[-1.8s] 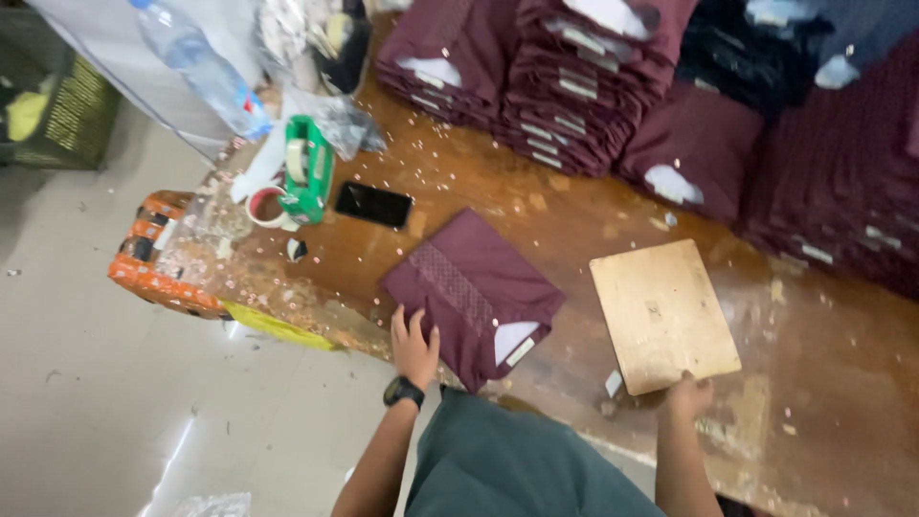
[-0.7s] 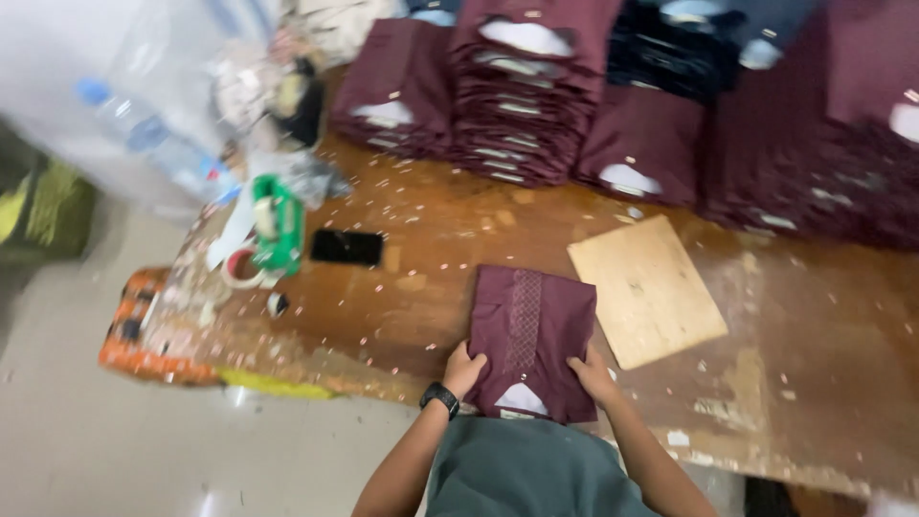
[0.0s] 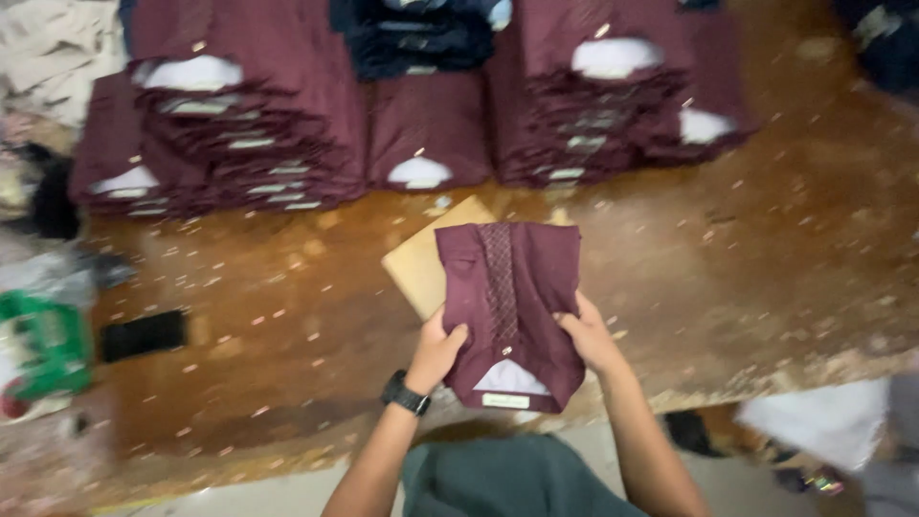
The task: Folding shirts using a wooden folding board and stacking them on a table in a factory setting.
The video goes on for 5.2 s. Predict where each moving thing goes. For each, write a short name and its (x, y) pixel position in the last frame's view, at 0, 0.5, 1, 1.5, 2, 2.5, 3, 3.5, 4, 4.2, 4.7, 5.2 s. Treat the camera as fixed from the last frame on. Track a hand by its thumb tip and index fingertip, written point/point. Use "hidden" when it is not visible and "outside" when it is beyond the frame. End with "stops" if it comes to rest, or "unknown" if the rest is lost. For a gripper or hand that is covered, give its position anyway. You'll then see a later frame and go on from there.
maroon shirt: (510, 313) (638, 113) (600, 8) (595, 3) outside hidden hidden hidden hidden hidden hidden hidden
left hand: (465, 323)/(465, 297) (599, 108)/(585, 78) (559, 23)/(541, 1) (552, 29)/(523, 18) (499, 348)/(483, 332) (466, 482)/(447, 461) outside outside outside outside outside outside
right hand: (557, 310)/(553, 280) (728, 92)/(734, 53) (682, 13)/outside (685, 9)/outside (590, 295)/(585, 298) (465, 418)/(454, 407) outside outside outside outside outside outside

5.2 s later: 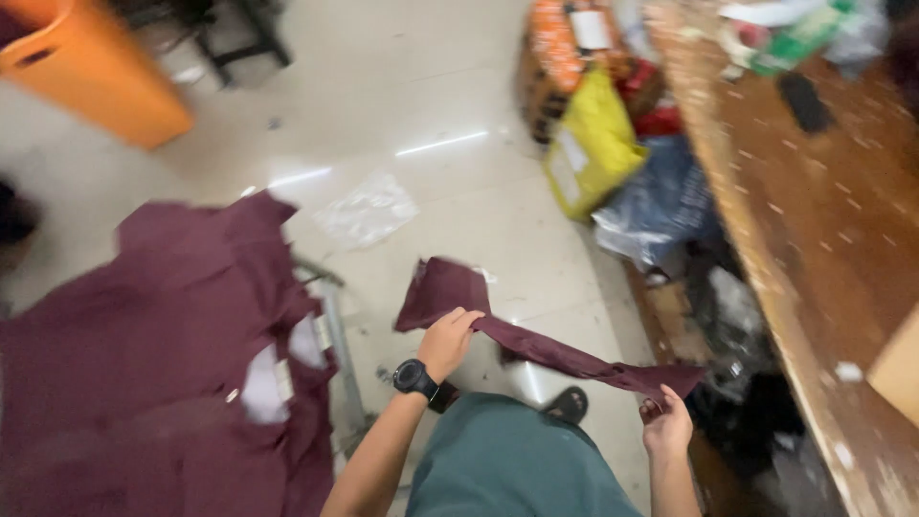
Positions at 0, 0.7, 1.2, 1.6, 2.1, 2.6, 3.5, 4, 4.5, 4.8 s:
wooden folding board: (900, 368) (900, 368) (900, 368) hidden hidden hidden hidden outside (879, 366) (795, 255)
maroon shirt: (538, 345) (807, 416) outside outside (907, 271) (911, 300) (871, 312) (916, 317) outside outside
left hand: (468, 329)/(481, 315) (866, 342)/(862, 345) outside/(917, 363) (809, 232)/(794, 235) (889, 187)/(903, 179) (913, 229)/outside outside outside (845, 215)/(853, 205) (829, 133)/(826, 135)
right hand: (669, 399)/(664, 387) outside outside outside outside outside outside outside unknown

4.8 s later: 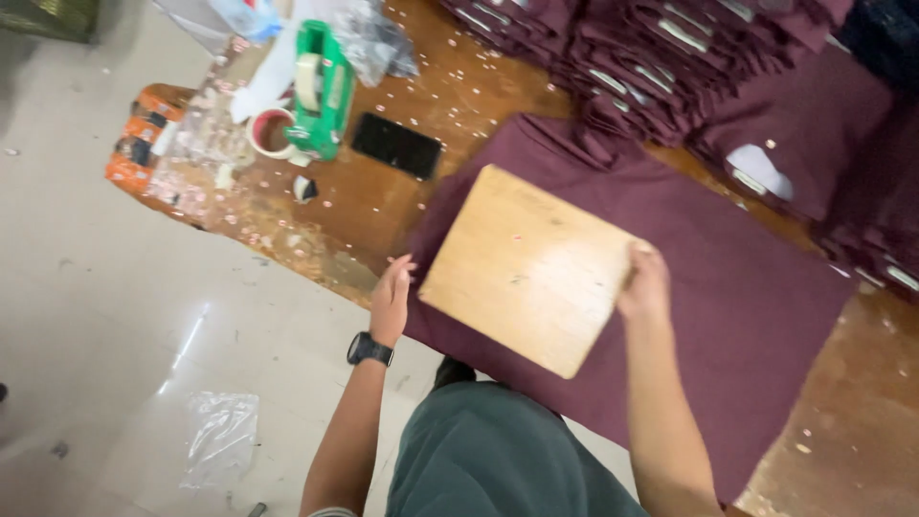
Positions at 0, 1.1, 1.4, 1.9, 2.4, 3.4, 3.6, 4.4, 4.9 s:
wooden folding board: (527, 270) (490, 242) (426, 214) stops
maroon shirt: (646, 294) (646, 294) (646, 294) (642, 353) (668, 312) (681, 282) (688, 262) (662, 297) (629, 325)
left hand: (405, 272)/(412, 256) (405, 248)/(396, 231) (374, 318)/(373, 312) (392, 392)/(391, 385) (480, 226)/(473, 208) (573, 276)/(579, 264) (564, 138)/(579, 111) (488, 237)/(480, 220) (595, 258)/(597, 230)
right hand: (635, 246)/(639, 246) (619, 473)/(627, 472) (612, 424)/(603, 424) (664, 515)/(662, 492) (769, 442)/(779, 443) (710, 349)/(738, 338) (796, 287)/(819, 270) (786, 405)/(786, 405) (689, 402)/(716, 379)

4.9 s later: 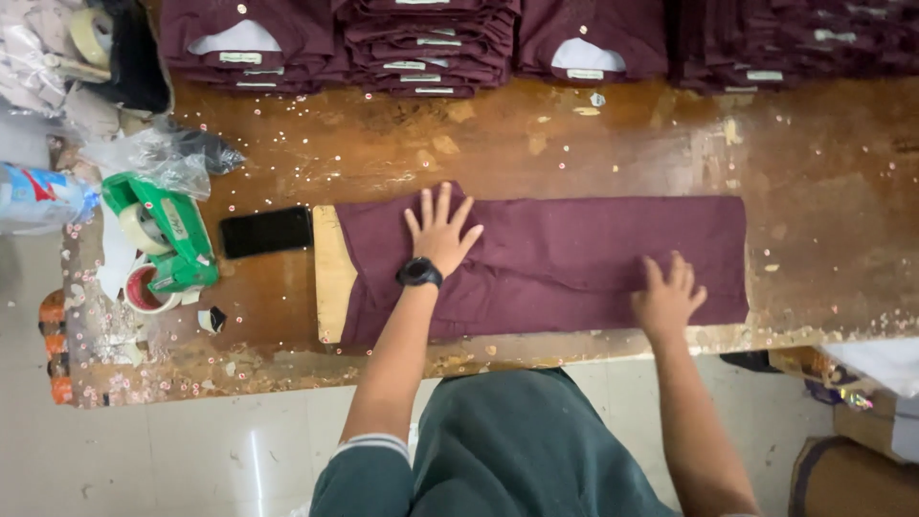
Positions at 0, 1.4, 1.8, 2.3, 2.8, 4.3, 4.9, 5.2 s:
wooden folding board: (333, 274) (333, 274) (333, 274) (333, 274) (333, 274) (457, 284) (513, 318) (511, 315)
maroon shirt: (543, 269) (534, 265) (492, 263) (474, 274) (469, 271) (407, 246) (435, 272) (435, 269)
left hand: (477, 230)/(467, 204) (709, 333)/(698, 292) (736, 331)/(743, 293) (601, 314)/(582, 319) (620, 338)/(582, 324) (390, 383)/(396, 388) (456, 373)/(444, 371) (456, 365)/(440, 364)
right hand: (640, 298)/(650, 264) (783, 254)/(803, 232) (722, 218)/(725, 203) (630, 233)/(614, 212) (645, 269)/(628, 268) (431, 236)/(411, 210) (512, 251)/(505, 238) (516, 253)/(502, 228)

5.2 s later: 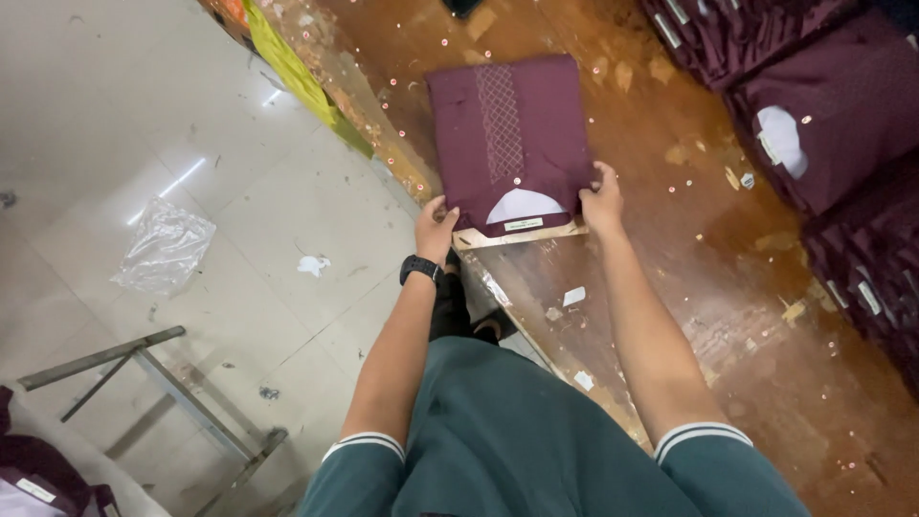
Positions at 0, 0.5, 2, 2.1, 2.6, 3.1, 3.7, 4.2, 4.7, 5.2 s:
wooden folding board: (520, 234) (531, 237) (717, 243) stops
maroon shirt: (510, 146) (513, 139) (543, 194) (569, 220) (689, 361) (810, 481) outside outside outside outside
left hand: (456, 204)/(442, 195) (472, 141)/(474, 115) (491, 188)/(488, 167) (523, 203)/(528, 179) (666, 330)/(683, 311) (792, 463)/(801, 436) outside outside (878, 444)/(895, 425) (656, 464)/(670, 441)
right hand: (583, 192)/(596, 164) (538, 239)/(536, 242) (580, 227)/(582, 221) (594, 258)/(597, 251) (698, 400)/(702, 393) (813, 516)/(808, 506) outside outside outside (671, 455)/(676, 435)

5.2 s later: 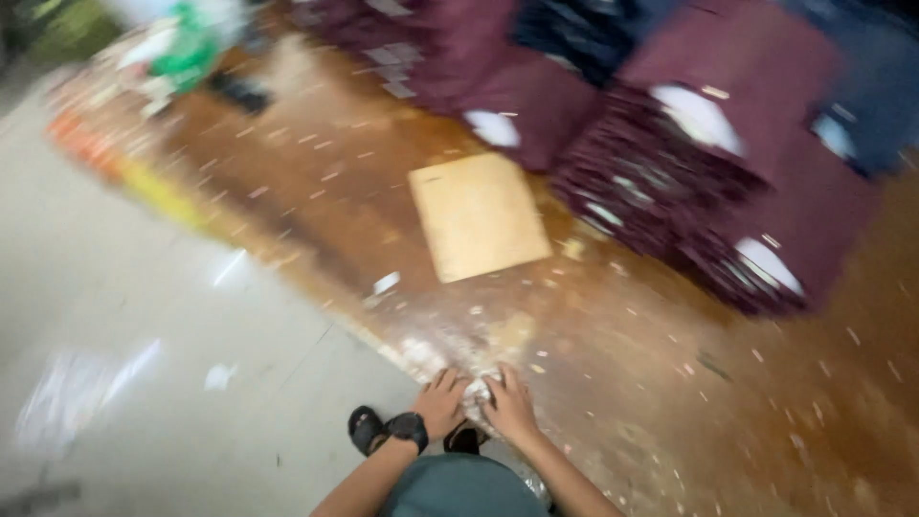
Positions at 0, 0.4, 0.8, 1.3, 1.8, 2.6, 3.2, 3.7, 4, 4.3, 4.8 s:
maroon shirt: hidden outside outside outside outside outside outside (249, 332) (355, 331) (340, 148) (373, 159)
left hand: (461, 407)/(469, 381) (290, 482)/(282, 454) outside outside outside outside outside (135, 280)/(126, 291) (218, 277)/(223, 284) (226, 204)/(222, 217) (285, 122)/(290, 109)
right hand: (480, 397)/(484, 379) (327, 405)/(332, 383) outside (82, 489)/(93, 472) outside outside (134, 394)/(116, 379) (406, 458)/(412, 449) (528, 358)/(534, 365) (413, 50)/(413, 42) (424, 202)/(442, 194)

